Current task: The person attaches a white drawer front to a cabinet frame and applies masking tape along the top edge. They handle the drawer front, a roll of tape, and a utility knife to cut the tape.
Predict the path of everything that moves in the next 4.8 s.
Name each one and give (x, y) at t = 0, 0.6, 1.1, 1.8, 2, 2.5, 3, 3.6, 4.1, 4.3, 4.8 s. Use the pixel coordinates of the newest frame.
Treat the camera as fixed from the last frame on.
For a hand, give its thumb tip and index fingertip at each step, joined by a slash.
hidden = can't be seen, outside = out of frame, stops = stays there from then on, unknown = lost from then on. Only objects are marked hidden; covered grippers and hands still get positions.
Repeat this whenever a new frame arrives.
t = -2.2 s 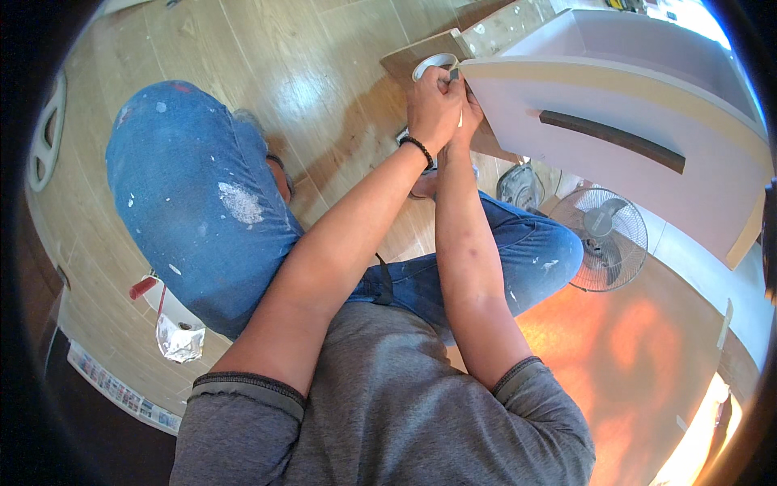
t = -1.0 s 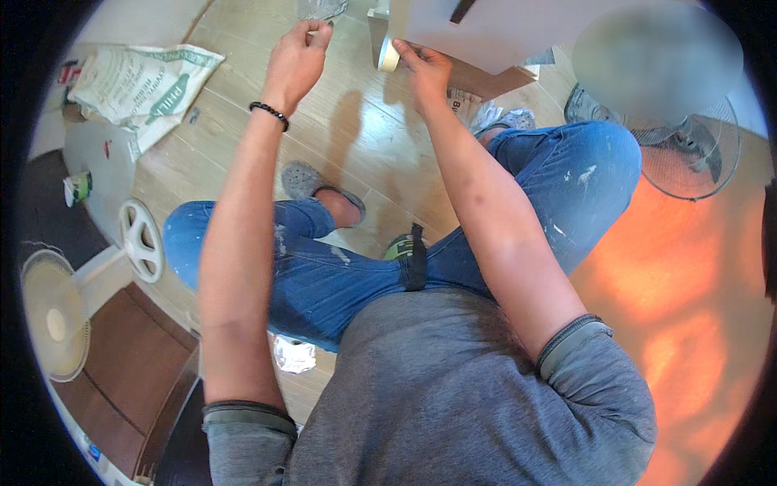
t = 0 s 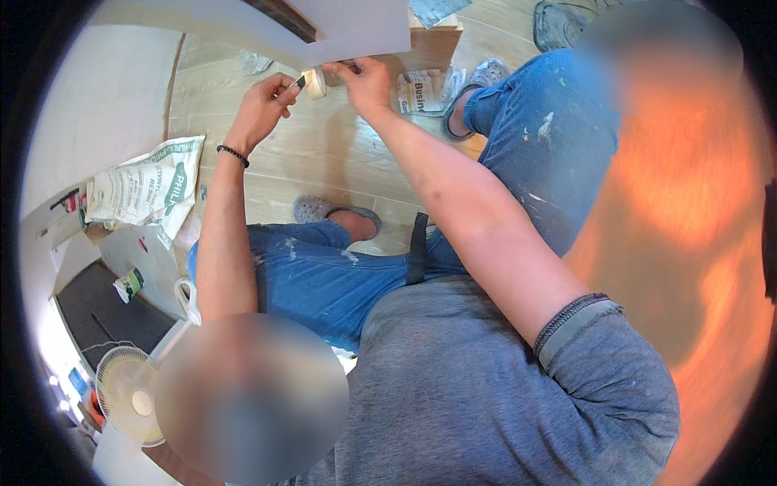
small utility knife blade: (299, 83) (304, 71) (311, 69) (314, 70) (316, 67) (316, 69) (316, 69) (316, 68) (313, 68) stops
left hand: (297, 88)/(294, 92) (301, 77)/(298, 84) (309, 70)/(302, 75) (309, 73)/(309, 78) (310, 71)/(310, 76) (311, 71)/(310, 77) (309, 71)/(310, 78) (308, 70)/(310, 77) (306, 70)/(307, 79) (305, 71)/(306, 80) (300, 71)/(300, 82)
right hand: (328, 66)/(331, 62) (313, 72)/(318, 66) (318, 67)/(321, 65) stops

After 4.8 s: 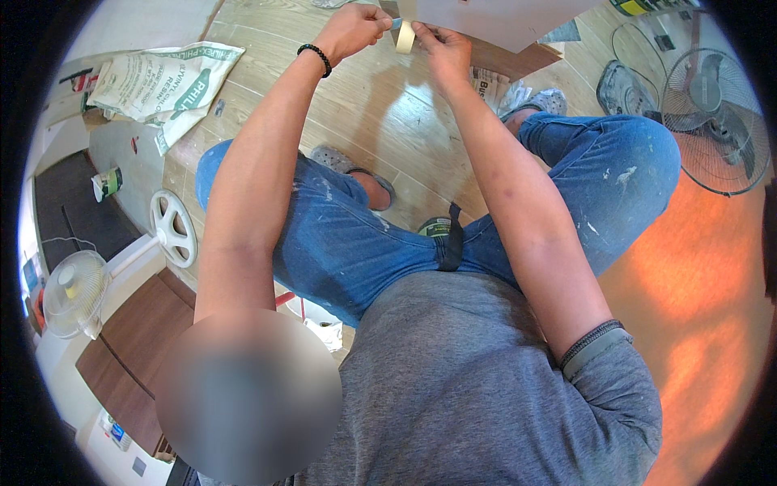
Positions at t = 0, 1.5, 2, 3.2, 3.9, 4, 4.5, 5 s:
small utility knife blade: (396, 23) (408, 26) (408, 27) (397, 27) (394, 28) (395, 28) (372, 24) (397, 36)
left hand: (388, 22)/(381, 32) (402, 26)/(396, 31) (401, 26)/(393, 34) (392, 22)/(389, 27) (388, 23)/(385, 29) (388, 23)/(385, 29) (409, 34)/(394, 31) (424, 32)/(419, 32)
right hand: (411, 25)/(413, 25) (413, 26)/(414, 25) (414, 26)/(414, 24) (410, 26)/(412, 24) (410, 28)/(414, 27) (410, 28)/(414, 26) (414, 23)/(422, 19) (426, 20)/(435, 17)

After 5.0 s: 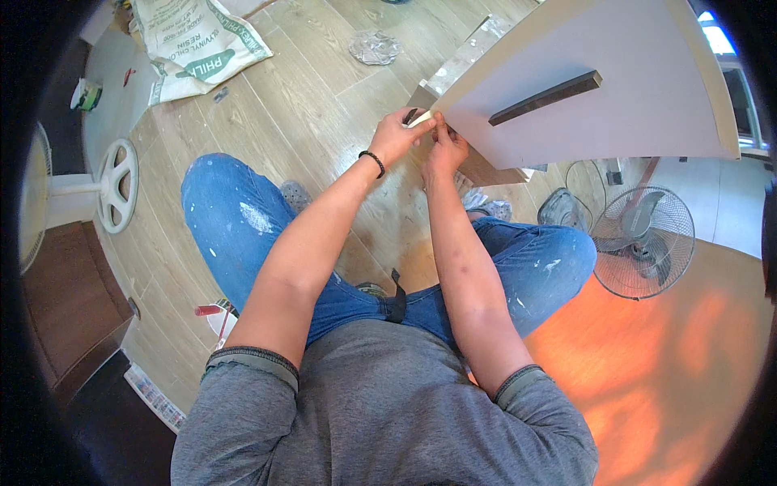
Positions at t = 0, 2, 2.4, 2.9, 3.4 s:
roll of masking tape: (421, 122) (348, 56) (392, 61) (438, 42) (619, 162)
small utility knife blade: (409, 117) (341, 48) (365, 46) (388, 48) (569, 197)
left hand: (432, 123)/(426, 120) (364, 50)/(356, 54) (397, 50)/(398, 42) (434, 54)/(439, 20) (608, 201)/(631, 122)
right hand: (437, 114)/(443, 114) (427, 118)/(435, 115) (414, 129)/(414, 127) (449, 121)/(445, 117) (628, 166)/(626, 153)

